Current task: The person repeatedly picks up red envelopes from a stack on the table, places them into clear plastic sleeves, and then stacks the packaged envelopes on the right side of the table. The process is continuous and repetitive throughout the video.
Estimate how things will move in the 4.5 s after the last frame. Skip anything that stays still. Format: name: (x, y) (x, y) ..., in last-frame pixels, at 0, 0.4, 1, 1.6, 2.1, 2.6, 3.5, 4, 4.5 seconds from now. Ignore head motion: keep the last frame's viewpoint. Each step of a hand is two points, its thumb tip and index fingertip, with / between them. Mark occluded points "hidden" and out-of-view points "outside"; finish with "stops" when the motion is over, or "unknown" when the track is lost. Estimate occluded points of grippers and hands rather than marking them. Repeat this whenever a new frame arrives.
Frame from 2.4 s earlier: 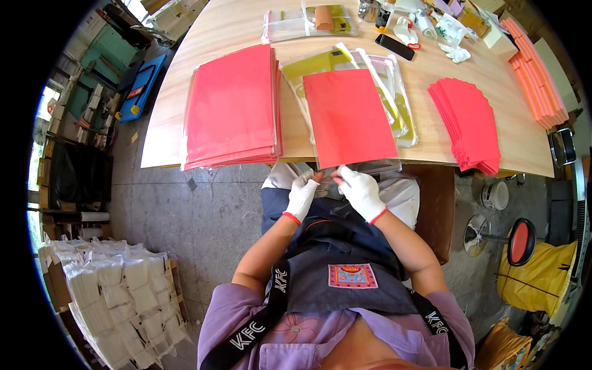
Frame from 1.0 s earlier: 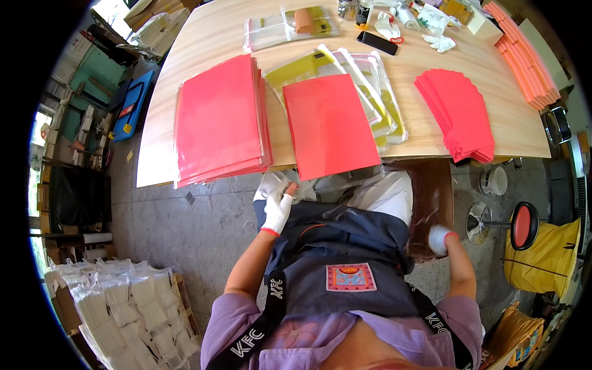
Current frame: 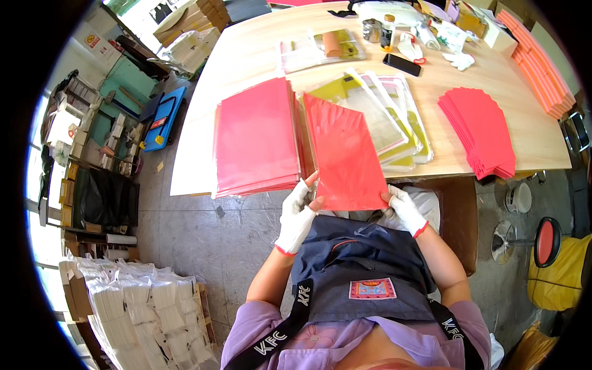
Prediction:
red paper envelope: (344, 155) (250, 135) stops
clear plastic sleeve: (344, 155) (250, 135) stops
red paper envelope: hidden hidden (491, 132) (483, 117) (406, 186) (406, 175) (369, 140) (369, 139) (367, 145)
clear plastic sleeve: hidden (350, 121) (350, 121) (348, 120) (348, 119) (350, 121) (369, 141) (371, 141) (368, 147)
left hand: (320, 198)/(313, 173) (211, 182)/(206, 169) (271, 220)/(270, 209) (347, 165)/(348, 156) (334, 155)/(337, 147) (337, 153)/(348, 144) (373, 198)/(376, 192) (345, 198)/(351, 199) (340, 206)/(338, 207)
right hand: (382, 191)/(377, 194) (289, 157)/(296, 169) (488, 172)/(485, 172) (504, 145)/(500, 145) (453, 205)/(446, 199) (438, 212)/(435, 199) (399, 189)/(388, 182) (357, 201)/(362, 196) (457, 238)/(462, 237)

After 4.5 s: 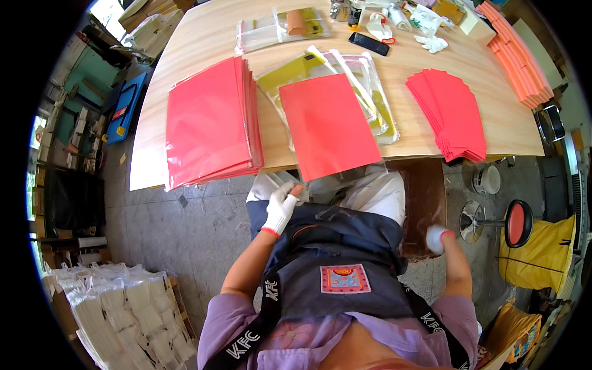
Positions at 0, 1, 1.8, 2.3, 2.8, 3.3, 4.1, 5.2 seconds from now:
red paper envelope: (329, 125) (315, 134) (207, 122) stops
clear plastic sleeve: (330, 128) (315, 134) (207, 122) stops
red paper envelope: hidden hidden hidden (463, 116) (464, 101) (369, 183) (362, 159) (326, 124)
clear plastic sleeve: hidden hidden (315, 100) (315, 100) (318, 98) (317, 97) (312, 95) (327, 126)
left hand: (301, 190)/(300, 191) (289, 175)/(284, 160) (168, 200)/(161, 190) (254, 197)/(253, 188) (313, 145)/(314, 134) (295, 140)/(301, 130) (289, 141)/(300, 126) (329, 187)/(333, 184)
right hand: (427, 218)/(432, 218) (362, 169)/(358, 175) (325, 138)/(320, 133) (462, 148)/(453, 146) (474, 129)/(472, 128) (416, 190)/(408, 184) (398, 196)/(394, 184) (354, 178)/(340, 177)

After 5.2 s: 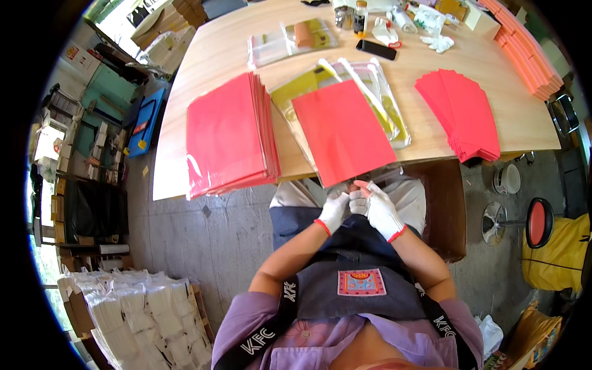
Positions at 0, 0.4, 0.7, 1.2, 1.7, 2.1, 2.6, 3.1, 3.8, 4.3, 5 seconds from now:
red paper envelope: (343, 132) (346, 131) (345, 133) (344, 135) (336, 145) (334, 145) (233, 123) (226, 129) stops
clear plastic sleeve: (343, 134) (346, 134) (346, 135) (344, 138) (336, 145) (334, 145) (233, 123) (226, 129) stops
red paper envelope: hidden hidden hidden hidden hidden hidden hidden hidden (476, 117) (478, 104) (384, 171)
left hand: (347, 194)/(351, 190) (325, 192)/(329, 194) (321, 192)/(327, 195) (318, 196)/(323, 187) (311, 192)/(305, 187) (311, 188)/(307, 176) (195, 178)/(184, 159) (189, 206)/(178, 198) (283, 201)/(284, 194) (331, 157)/(329, 147) (309, 147)/(315, 139)
right hand: (371, 184)/(357, 183) (336, 198)/(339, 191) (344, 198)/(345, 196) (432, 213)/(436, 213) (391, 192)/(395, 185) (399, 183)/(398, 186) (298, 153)/(293, 154) (380, 144)/(376, 138) (477, 146)/(467, 143) (490, 131)/(488, 129) (428, 205)/(420, 196)

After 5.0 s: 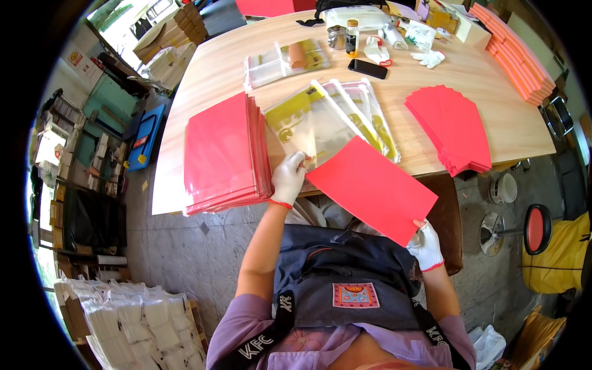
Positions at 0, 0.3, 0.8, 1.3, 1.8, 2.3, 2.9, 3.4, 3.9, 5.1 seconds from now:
red paper envelope: (373, 189) (377, 187) (370, 193) (336, 149) (336, 150) (335, 155) (324, 162) (279, 156) (219, 153) (219, 153)
clear plastic sleeve: (313, 129) (312, 128) (319, 134) (337, 151) (337, 152) (336, 157) (324, 162) (279, 156) (219, 153) (219, 153)
left hand: (299, 168)/(305, 160) (306, 167)/(315, 158) (335, 175)/(341, 171) (348, 206)/(353, 200) (318, 209)/(323, 210) (305, 215)/(304, 212) (300, 208)/(298, 207) (248, 203)/(242, 187) (185, 218)/(178, 210) (312, 172)/(313, 163)
right hand: (418, 220)/(410, 212) (418, 220)/(413, 209) (408, 233)/(400, 225) (372, 197)/(363, 189) (327, 212)/(332, 207) (439, 250)/(442, 248) (372, 187)/(378, 191) (334, 187)/(329, 193) (313, 164)/(307, 173) (472, 161)/(469, 156)

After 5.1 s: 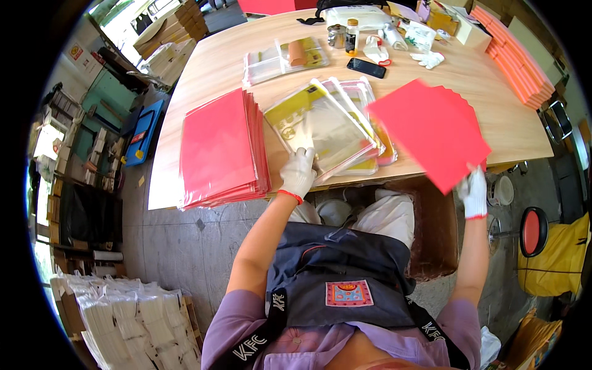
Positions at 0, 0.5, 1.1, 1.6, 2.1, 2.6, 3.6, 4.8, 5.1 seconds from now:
red paper envelope: (430, 133) (378, 184) (367, 188) (332, 145) (331, 145) (328, 152) (308, 155) (215, 148) (215, 148)
clear plastic sleeve: (319, 130) (315, 127) (317, 129) (333, 148) (331, 147) (329, 155) (308, 155) (215, 148) (215, 148)
left hand: (309, 168)/(311, 159) (309, 163)/(314, 159) (325, 170)/(326, 163) (341, 203)/(344, 198) (309, 205)/(314, 208) (301, 213)/(300, 209) (289, 199)/(283, 178) (263, 218)/(263, 209) (307, 194)/(309, 184)
right hand: (470, 161)/(467, 156) (425, 208)/(419, 201) (409, 225)/(401, 215) (363, 192)/(351, 188) (318, 207)/(323, 202) (439, 219)/(437, 222) (355, 190)/(351, 194) (466, 167)/(460, 170) (478, 149)/(473, 148)

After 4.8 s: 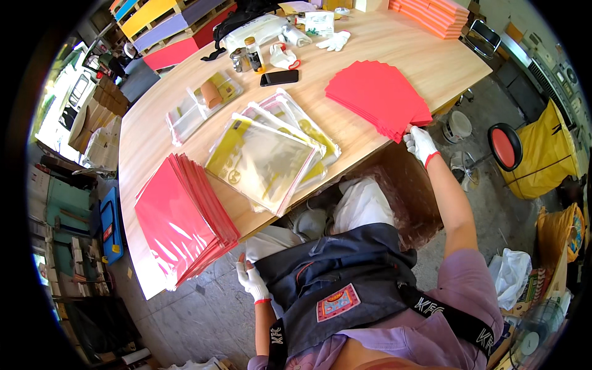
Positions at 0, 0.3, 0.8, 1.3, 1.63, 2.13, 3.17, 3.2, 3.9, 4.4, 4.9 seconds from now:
red paper envelope: (388, 94) (378, 91) (348, 172) (333, 183) (321, 190) (300, 187) (271, 175) (271, 175) (271, 184) (258, 192) (174, 217)
clear plastic sleeve: (260, 163) (260, 163) (251, 161) (252, 162) (251, 160) (268, 169) (274, 176) (273, 177) (272, 184) (259, 192) (172, 218)
left hand: (247, 262)/(243, 255) (273, 225)/(270, 214) (266, 195)/(266, 185) (260, 195)/(263, 186) (264, 200)/(254, 187) (313, 211)/(313, 204) (276, 237)/(282, 238) (276, 238)/(282, 240) (272, 240)/(270, 240) (256, 238)/(244, 225) (168, 275)/(156, 267)
right hand: (411, 124)/(407, 130) (414, 102)/(409, 103) (405, 159)/(393, 156) (385, 193)/(375, 185) (368, 211)/(361, 199) (340, 212)/(334, 210) (348, 181)/(348, 182) (368, 159)/(366, 163) (326, 201)/(330, 190) (317, 204)/(319, 210) (213, 221)/(226, 229)

